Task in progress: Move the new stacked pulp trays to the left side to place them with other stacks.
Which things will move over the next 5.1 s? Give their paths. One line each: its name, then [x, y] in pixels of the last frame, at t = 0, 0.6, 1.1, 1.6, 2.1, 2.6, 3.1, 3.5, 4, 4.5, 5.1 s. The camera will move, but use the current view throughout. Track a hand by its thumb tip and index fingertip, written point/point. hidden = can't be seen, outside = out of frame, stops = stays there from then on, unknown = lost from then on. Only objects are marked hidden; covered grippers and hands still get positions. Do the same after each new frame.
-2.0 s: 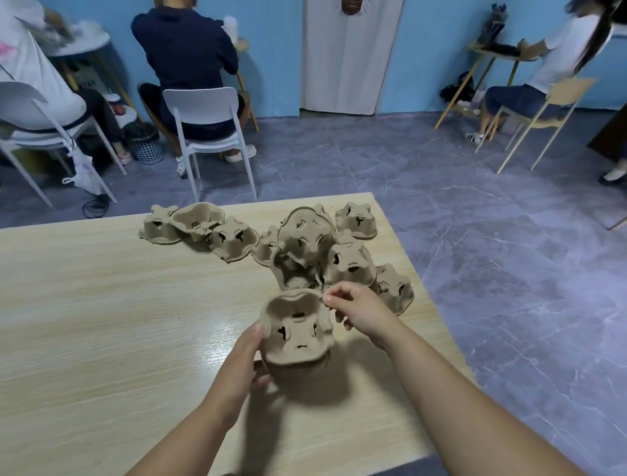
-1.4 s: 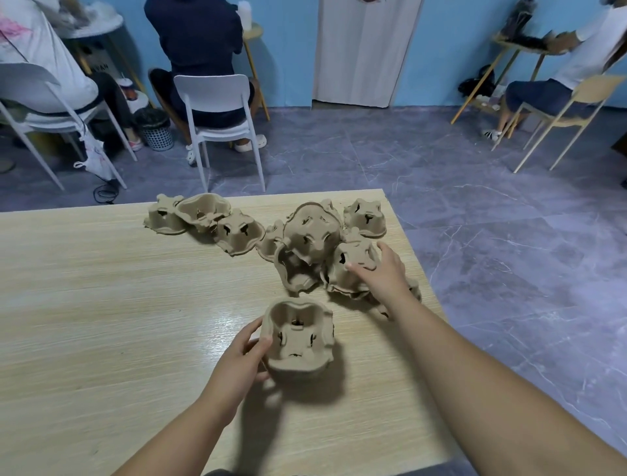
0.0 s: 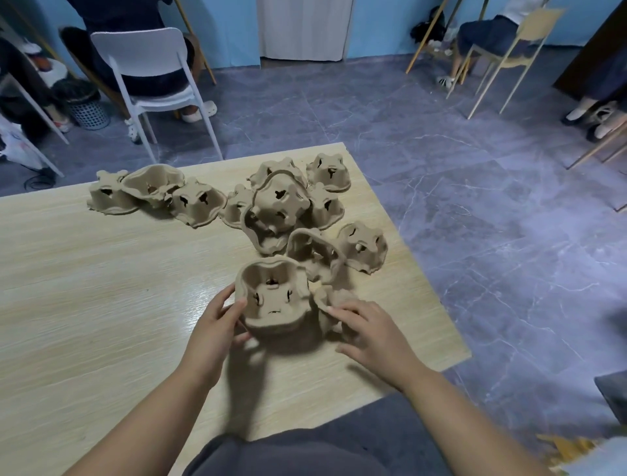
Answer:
brown pulp tray: [335, 309] [345, 327] [349, 260] [273, 288] hidden hidden hidden hidden hidden hidden hidden
brown pulp tray: [315, 253] [315, 253] [315, 253] [315, 253] [321, 232] [329, 247] [259, 287] hidden hidden hidden hidden
brown pulp tray: [362, 245] [362, 245] [362, 245] [362, 245] [362, 245] [362, 245] [362, 245] [356, 242] [341, 257] [326, 269] [338, 245]
left hand: [243, 297]/[242, 279] [243, 298]/[241, 280] [242, 293]/[245, 279] [235, 287]/[249, 281] [244, 302]/[244, 283] [239, 295]/[245, 280] [233, 289]/[247, 284] [243, 299]/[243, 284] stops
right hand: [334, 350]/[327, 308] [349, 303]/[356, 308] [372, 262]/[368, 264] [297, 283]/[308, 278] [332, 247]/[337, 257] [361, 235]/[354, 239] [277, 249]/[273, 247] [349, 248]/[372, 224] [341, 251]/[341, 253] [320, 268]/[337, 247] [365, 260]/[364, 263]

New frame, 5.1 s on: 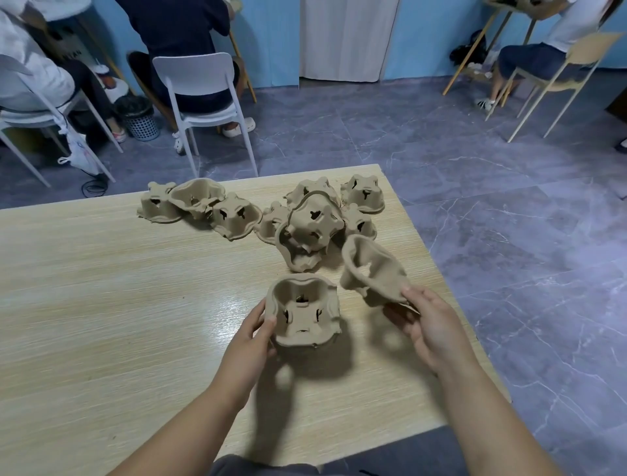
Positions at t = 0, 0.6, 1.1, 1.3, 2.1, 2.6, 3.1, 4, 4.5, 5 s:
stack of pulp trays: [303, 312] [302, 313] [304, 310] [303, 311] [303, 310] [305, 310] [305, 312] [235, 276] [231, 279] [230, 280]
brown pulp tray: [374, 272] [303, 306] hidden hidden hidden hidden hidden hidden hidden hidden
brown pulp tray: [315, 221] [315, 221] [314, 218] [312, 220] [390, 313] [395, 298] [309, 297] hidden hidden hidden
brown pulp tray: [300, 253] [300, 253] [300, 253] [300, 253] [300, 253] [300, 253] [300, 253] [300, 253] [302, 244] [322, 274]
left hand: [273, 313]/[280, 294] [273, 303]/[281, 287] [275, 317]/[274, 290] [274, 317]/[272, 290] [275, 313]/[277, 289] [277, 311]/[283, 289] [260, 292]/[285, 294] [210, 288]/[207, 266] [203, 288]/[202, 267] [201, 279]/[202, 265]
right hand: [400, 288]/[398, 291] [328, 311]/[336, 307] [310, 232]/[334, 200] [312, 233]/[326, 197] [420, 309]/[408, 304] [416, 298]/[408, 298] [336, 297]/[339, 292] [262, 261]/[254, 251] [309, 240]/[329, 230] [338, 266]/[332, 259]

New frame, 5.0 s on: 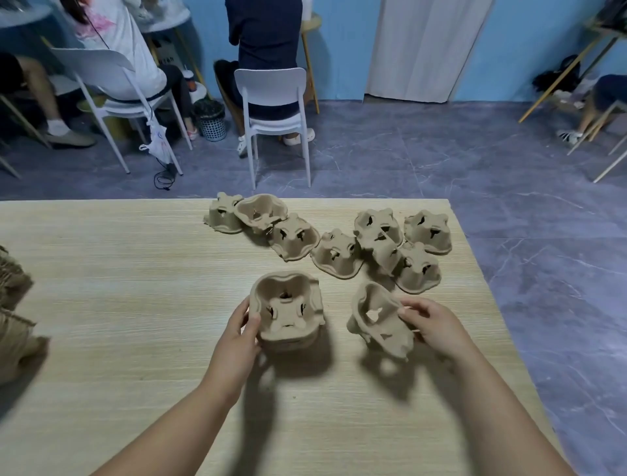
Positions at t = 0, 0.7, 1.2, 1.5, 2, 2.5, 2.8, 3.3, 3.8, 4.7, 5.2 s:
brown pulp tray: [380, 320] [283, 303] hidden hidden hidden hidden hidden hidden hidden hidden hidden
brown pulp tray: [383, 251] [383, 251] [361, 256] [360, 252] [360, 271] [300, 283] [278, 300] [279, 300] hidden hidden hidden
brown pulp tray: [337, 253] [337, 253] [337, 253] [337, 253] [337, 253] [337, 253] [337, 253] [337, 253] [333, 253] [347, 315] [369, 307]
left hand: [258, 306]/[262, 291] [252, 302]/[261, 295] [259, 314]/[255, 295] [258, 315]/[256, 296] [258, 315]/[257, 297] [253, 304]/[265, 295] [245, 299]/[257, 297] [252, 303]/[254, 292] [255, 306]/[256, 289] stops
right hand: [397, 313]/[391, 304] [290, 273]/[287, 263] [348, 263]/[383, 235] [346, 271]/[367, 232] [380, 263]/[370, 263] [333, 281]/[327, 289] [315, 288]/[313, 296] [320, 294]/[333, 286] [331, 258]/[344, 232] [352, 264]/[359, 257] [382, 287]/[383, 274]

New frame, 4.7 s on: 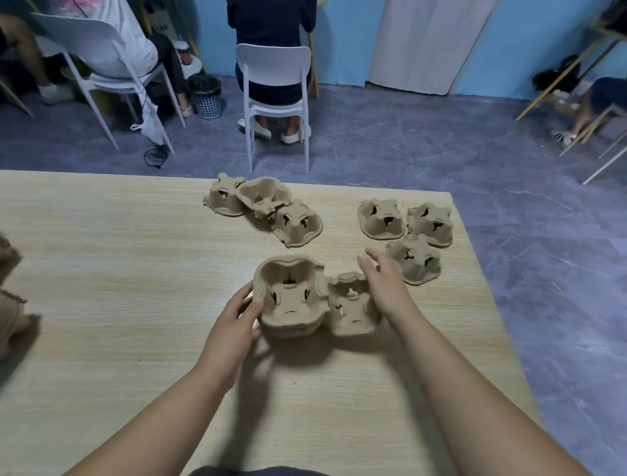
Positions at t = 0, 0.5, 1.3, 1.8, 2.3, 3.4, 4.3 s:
brown pulp tray: [352, 303] [373, 298] [289, 284] hidden hidden hidden hidden
brown pulp tray: [414, 259] [414, 259] [414, 259] [414, 256] [352, 284] [361, 312] [291, 287]
right hand: [359, 253]/[364, 247] [387, 277]/[388, 264] [312, 266]/[319, 273] [400, 259]/[429, 241] [359, 287]/[356, 278] [377, 298]/[381, 305] [319, 285]/[331, 279]

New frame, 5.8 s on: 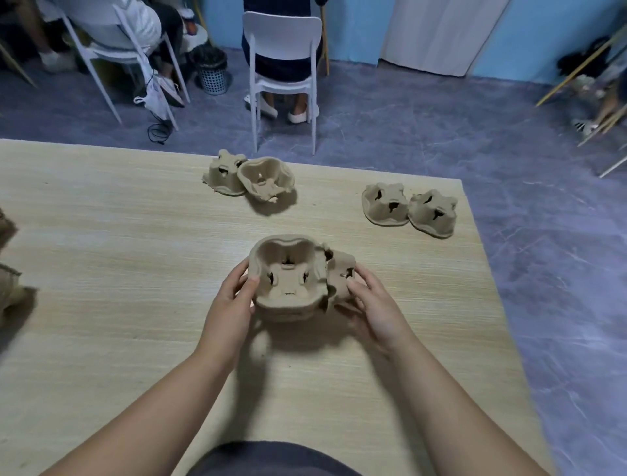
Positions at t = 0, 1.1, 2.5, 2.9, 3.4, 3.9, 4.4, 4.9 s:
brown pulp tray: [339, 279] [310, 253] hidden hidden hidden hidden hidden hidden
brown pulp tray: [385, 203] [385, 203] [371, 226] [368, 249] [340, 292] [351, 331] [381, 261] [291, 258]
left hand: [257, 271]/[258, 253] [241, 263]/[262, 251] [250, 267]/[257, 252] [251, 265]/[258, 253] [253, 265]/[259, 253] [252, 264]/[256, 254] [254, 263]/[258, 252] [240, 263]/[262, 252]
right hand: [345, 280]/[346, 263] [345, 264]/[351, 265] [371, 235]/[393, 222] [364, 247]/[377, 224] [356, 279]/[344, 272] [353, 304]/[361, 302] [404, 267]/[420, 242] [326, 261]/[325, 268]

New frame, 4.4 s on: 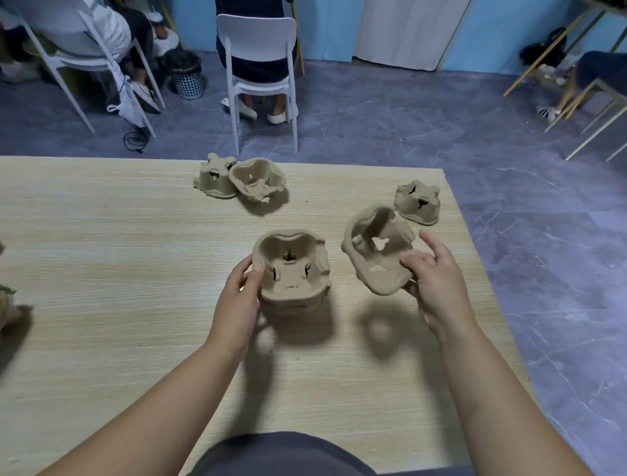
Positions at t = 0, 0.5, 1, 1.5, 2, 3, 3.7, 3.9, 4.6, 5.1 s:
stack of pulp trays: [291, 271] [292, 274] [293, 267] [294, 267] [293, 267] [294, 270] [286, 273] [285, 278] [292, 269] [191, 246]
brown pulp tray: [379, 249] [296, 253] hidden hidden hidden hidden hidden hidden hidden hidden
brown pulp tray: [417, 202] [417, 202] [417, 202] [409, 201] [379, 232] [345, 279] [335, 263] [318, 250] hidden hidden
left hand: [258, 260]/[260, 250] [244, 262]/[265, 249] [266, 249]/[264, 239] [255, 253]/[262, 242] [256, 253]/[263, 242] [257, 255]/[265, 240] [255, 256]/[263, 240] [258, 263]/[265, 246] [262, 267]/[263, 244] [145, 242]/[153, 224]
right hand: [401, 254]/[414, 229] [328, 253]/[328, 260] [356, 239]/[369, 227] [401, 214]/[420, 193] [376, 236]/[386, 213] [339, 271]/[345, 262] [365, 246]/[363, 251] [350, 240]/[350, 248] [319, 271]/[321, 257] [218, 249]/[221, 236]

